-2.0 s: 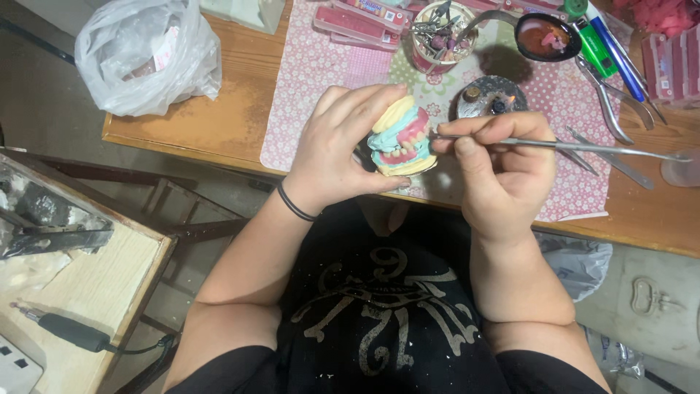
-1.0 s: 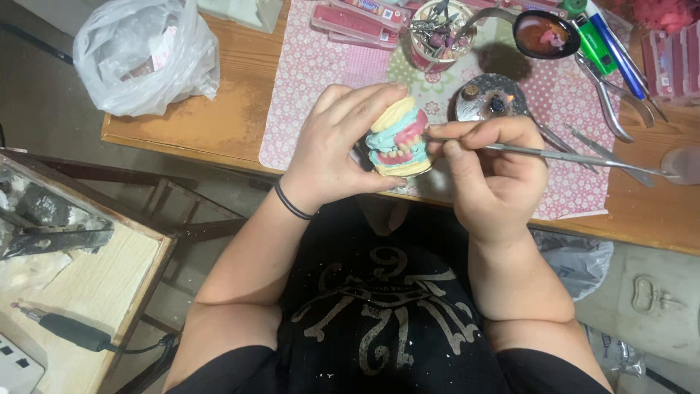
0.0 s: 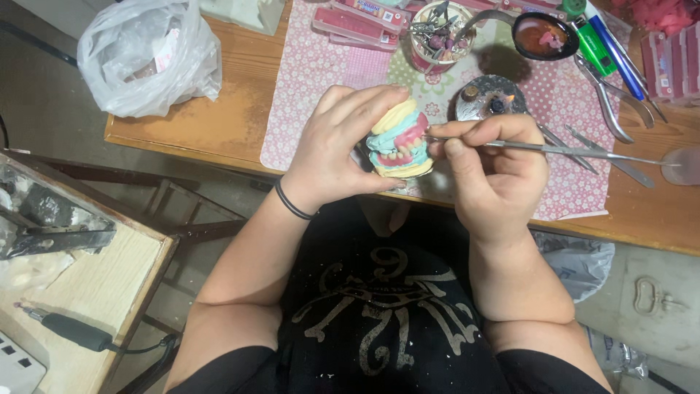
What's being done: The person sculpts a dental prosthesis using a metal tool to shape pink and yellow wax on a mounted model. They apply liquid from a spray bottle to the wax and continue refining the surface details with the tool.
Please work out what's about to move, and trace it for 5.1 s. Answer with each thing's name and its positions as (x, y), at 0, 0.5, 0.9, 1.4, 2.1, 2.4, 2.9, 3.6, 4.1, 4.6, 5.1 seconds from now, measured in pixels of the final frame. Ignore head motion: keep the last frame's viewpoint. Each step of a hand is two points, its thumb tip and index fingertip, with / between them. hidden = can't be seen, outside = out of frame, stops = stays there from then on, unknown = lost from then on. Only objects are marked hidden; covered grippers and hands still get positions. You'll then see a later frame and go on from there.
dental model with pink wax gums: (399, 140) (400, 137) (396, 136) (392, 137) (395, 139) (396, 136) (394, 136) (396, 137) (398, 133) (415, 147) (412, 153)
long metal wax spatula: (551, 149) (574, 140) (536, 141) (525, 154) (617, 130) (608, 153) (525, 172) (660, 16) (665, 13) (663, 120) (557, 175)
left hand: (407, 179)/(403, 94) (399, 176)/(403, 89) (383, 175)/(404, 91) (378, 174)/(403, 95) (380, 176)/(404, 93) (378, 174)/(402, 93) (377, 173)/(400, 94) (397, 171)/(401, 89) (404, 169)/(406, 85) (400, 194)/(455, 105) (390, 189)/(457, 125)
right hand: (453, 139)/(477, 140) (474, 134)/(500, 133) (447, 142)/(467, 139) (438, 148)/(457, 149) (536, 111)/(568, 112) (503, 149)/(533, 149) (443, 171)/(467, 168) (610, 29)/(623, 22) (612, 27)/(598, 28) (578, 102)/(621, 102) (481, 156)/(511, 156)

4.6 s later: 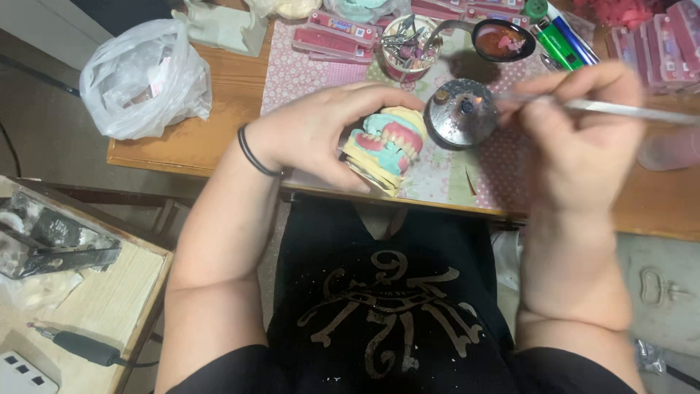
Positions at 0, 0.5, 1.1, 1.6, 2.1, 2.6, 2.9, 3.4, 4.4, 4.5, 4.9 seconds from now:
dental model with pink wax gums: (385, 148) (384, 154) (377, 155) stops
long metal wax spatula: (607, 107) (515, 164) (498, 176) (492, 180) (501, 165) (513, 153) (507, 177) (498, 188) (503, 174) (507, 160) (508, 156)
left hand: (375, 193)/(417, 108) (366, 189)/(423, 125) (361, 188)/(415, 125) (361, 194)/(414, 127) (361, 190)/(416, 126) (354, 203)/(415, 133) (355, 202)/(413, 127) (360, 201)/(415, 126) (358, 204)/(414, 126) (360, 202)/(415, 126) (362, 199)/(415, 128)
right hand: (532, 97)/(568, 94) (445, 152)/(474, 151) (433, 161)/(456, 160) (429, 165)/(455, 165) (442, 153)/(471, 149) (442, 152)/(471, 142) (438, 166)/(469, 161) (434, 168)/(464, 169) (425, 165)/(456, 160) (433, 157)/(463, 150) (433, 153)/(463, 144)

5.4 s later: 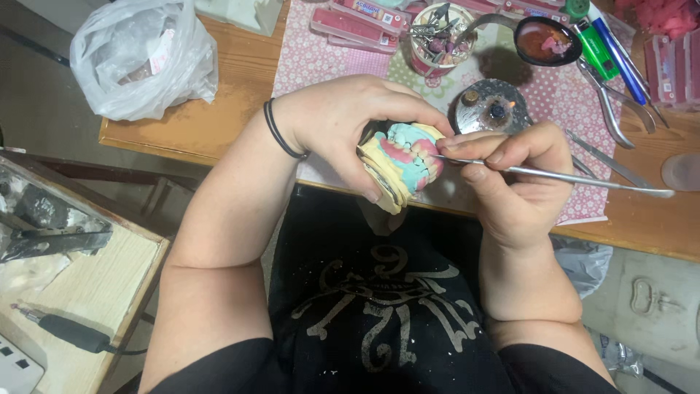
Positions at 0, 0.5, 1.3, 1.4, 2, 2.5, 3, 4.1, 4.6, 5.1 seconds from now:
dental model with pink wax gums: (399, 163) (398, 164) (399, 163) (402, 163) (416, 143) (418, 134) (418, 140) (411, 138) stops
long metal wax spatula: (551, 175) (542, 174) (546, 173) (545, 171) (668, 22) outside (573, 175) (546, 171) (553, 160) (555, 152)
left hand: (386, 208)/(450, 136) (382, 205)/(449, 134) (381, 206)/(448, 132) (380, 206)/(449, 132) (423, 188)/(429, 92) (437, 179)/(415, 86) (422, 177)/(411, 90) (429, 171)/(402, 87) stops
right hand: (469, 169)/(503, 161) (466, 169)/(498, 159) (472, 178)/(502, 167) (482, 173)/(507, 160) (608, 19)/(633, 35) (629, 19)/(652, 34) (495, 150)/(521, 148) (463, 139)/(484, 145) (467, 135)/(491, 140) (465, 135)/(489, 140)

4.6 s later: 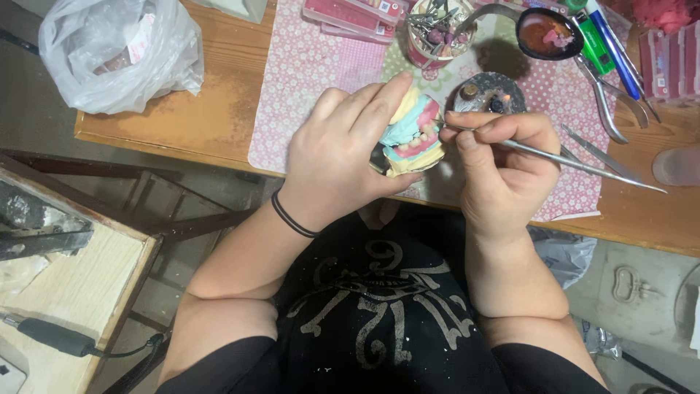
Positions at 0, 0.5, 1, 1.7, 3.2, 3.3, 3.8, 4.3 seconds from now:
long metal wax spatula: (552, 158) (556, 150) (555, 162) (551, 173) (571, 132) (570, 139) (568, 157) (543, 183)
right hand: (465, 131)/(489, 136) (464, 132)/(488, 137) (469, 132)/(485, 141) (468, 137)/(479, 146) (473, 126)/(500, 127) (473, 124)/(498, 127) (474, 134)/(496, 139) (457, 138)/(477, 147)

